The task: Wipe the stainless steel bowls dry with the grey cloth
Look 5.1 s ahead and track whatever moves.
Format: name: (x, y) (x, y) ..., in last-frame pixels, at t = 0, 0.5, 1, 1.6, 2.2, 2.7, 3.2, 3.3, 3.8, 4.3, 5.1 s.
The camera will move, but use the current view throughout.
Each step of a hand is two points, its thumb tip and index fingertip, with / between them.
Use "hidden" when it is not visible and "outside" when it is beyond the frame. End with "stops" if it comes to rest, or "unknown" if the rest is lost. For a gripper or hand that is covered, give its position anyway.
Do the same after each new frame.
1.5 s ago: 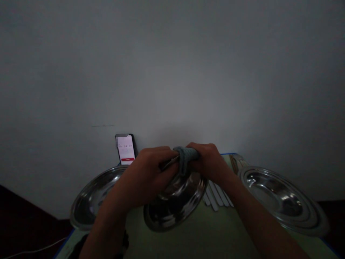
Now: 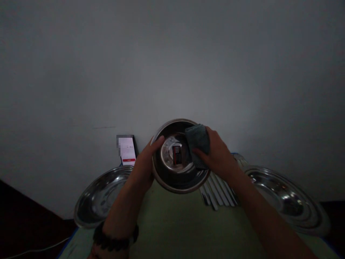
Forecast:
small stainless steel bowl with label: (181, 155) (181, 165) (182, 167) (185, 159) (188, 169) (190, 158) (181, 144) (183, 163) (187, 170) (180, 154) (189, 176)
grey cloth: (198, 145) (202, 156) (201, 156) (197, 145) (204, 155) (206, 144) (204, 146) (203, 145) (197, 140) (198, 150) (201, 148)
left hand: (165, 137)/(170, 137) (172, 143)/(175, 140) (172, 143)/(178, 144) unknown
right hand: (197, 146)/(200, 127) (202, 139)/(207, 139) (207, 132)/(215, 135) (196, 146)/(202, 133) (208, 157)/(207, 145) (198, 142)/(204, 139) (198, 143)/(198, 142) (201, 145)/(198, 141) (199, 144)/(199, 132) (194, 143)/(202, 141) (199, 152)/(202, 147)

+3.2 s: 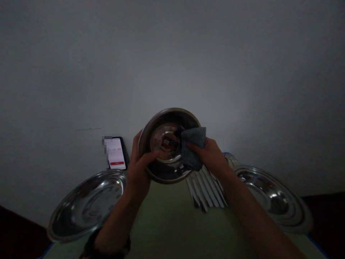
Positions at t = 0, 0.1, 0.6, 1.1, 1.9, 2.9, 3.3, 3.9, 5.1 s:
small stainless steel bowl with label: (170, 145) (172, 166) (175, 173) (168, 157) (177, 179) (171, 168) (176, 170) (173, 161) (157, 159)
grey cloth: (193, 147) (192, 146) (185, 142) (187, 151) (190, 149) (194, 151) (192, 143) (195, 145) (181, 139)
left hand: (159, 150)/(153, 128) (155, 147)/(153, 128) (171, 152)/(174, 142) (160, 143)/(163, 130) (168, 171)/(174, 160) (159, 166)/(165, 154) (167, 158)/(173, 146) (154, 146)/(162, 138) (134, 144)/(145, 134)
right hand: (187, 144)/(187, 143) (189, 147)/(188, 142) (187, 145)/(187, 133) (183, 144)/(191, 142) (188, 153)/(191, 148) (187, 152)/(187, 146) (189, 145)/(197, 140) (188, 146)/(191, 141) (174, 140)/(185, 137)

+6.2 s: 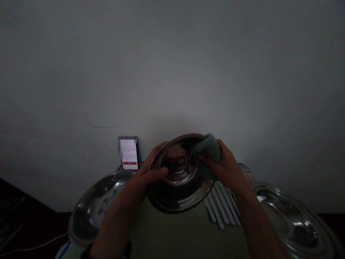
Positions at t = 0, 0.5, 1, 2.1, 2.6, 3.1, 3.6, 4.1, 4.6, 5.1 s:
small stainless steel bowl with label: (181, 173) (172, 151) (175, 155) (173, 151) (182, 160) (185, 182) (171, 150) (186, 174) (179, 169) (187, 176)
grey cloth: (207, 153) (198, 154) (201, 155) (198, 154) (204, 156) (205, 156) (188, 162) (206, 164) (201, 156) (206, 159)
left hand: (168, 170)/(172, 145) (150, 154)/(155, 155) (153, 153)/(155, 150) (151, 153)/(157, 153) (168, 163)/(166, 137) (182, 168)/(187, 153) (156, 151)/(149, 134) (178, 166)/(179, 145) (161, 149)/(174, 155) (172, 156)/(181, 148)
right hand: (199, 155)/(205, 150) (194, 152)/(196, 144) (194, 155)/(197, 145) (194, 152)/(198, 146) (201, 152)/(209, 150) (201, 158)/(207, 153) (185, 156)/(191, 151) (199, 156)/(209, 153) (206, 155)/(203, 142) (204, 151)/(212, 151)

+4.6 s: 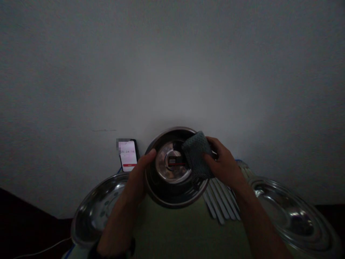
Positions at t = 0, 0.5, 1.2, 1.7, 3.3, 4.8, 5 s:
small stainless steel bowl with label: (177, 167) (185, 173) (182, 171) (182, 178) (187, 168) (171, 152) (178, 154)
grey cloth: (198, 154) (203, 156) (200, 154) (199, 153) (196, 159) (182, 158) (190, 150)
left hand: (159, 149)/(172, 154) (169, 154)/(178, 146) (166, 153)/(175, 144) (168, 155)/(178, 148) (170, 155)/(177, 141) (153, 146)/(154, 136) (160, 148)/(162, 136)
right hand: (203, 152)/(200, 140) (201, 149)/(209, 148) (196, 152)/(203, 149) (197, 150)/(204, 140) (187, 155)/(192, 148) (173, 172)/(173, 158) (184, 162)/(186, 144)

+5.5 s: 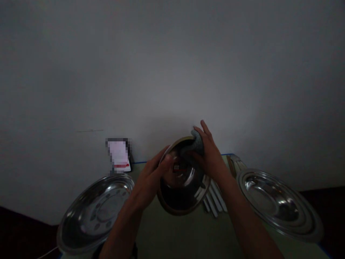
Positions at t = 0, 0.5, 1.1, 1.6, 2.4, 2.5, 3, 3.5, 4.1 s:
small stainless steel bowl with label: (183, 176) (180, 164) (168, 149) (170, 167) (165, 168) (165, 162) (178, 195) (165, 154) (172, 178)
grey cloth: (194, 146) (204, 141) (190, 155) (196, 166) (193, 168) (199, 162) (191, 179) (193, 157) (194, 156)
left hand: (171, 155)/(178, 146) (168, 161)/(167, 137) (169, 165)/(152, 145) (170, 171)/(158, 174) (143, 146)/(145, 159) (135, 142)/(144, 152) (170, 160)/(168, 177) (138, 148)/(146, 150) (149, 146)/(152, 162)
right hand: (191, 151)/(193, 127) (195, 139)/(198, 133) (187, 148)/(187, 142) (192, 147)/(183, 143) (188, 150)/(187, 159) (195, 143)/(194, 156) (180, 157)/(185, 169) (192, 140)/(184, 145) (190, 144)/(183, 151)

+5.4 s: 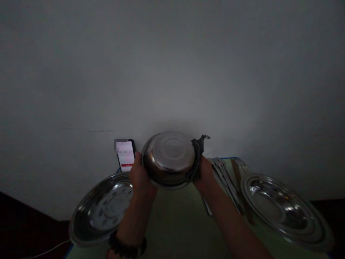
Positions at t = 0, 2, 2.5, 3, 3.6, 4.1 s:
small stainless steel bowl with label: (170, 160) (169, 169) (177, 159) (169, 147) (177, 155) (178, 157)
grey cloth: (197, 158) (198, 165) (171, 173) (179, 172) (184, 163) (186, 161)
left hand: (141, 151)/(146, 151) (144, 155)/(142, 153) (156, 145)/(167, 151) (173, 154)/(159, 133) (169, 153)/(162, 137) (169, 152)/(163, 139)
right hand: (194, 147)/(187, 149) (196, 156)/(192, 158) (172, 177)/(169, 168) (177, 171)/(171, 161) (176, 169)/(175, 154) (177, 174)/(175, 161)

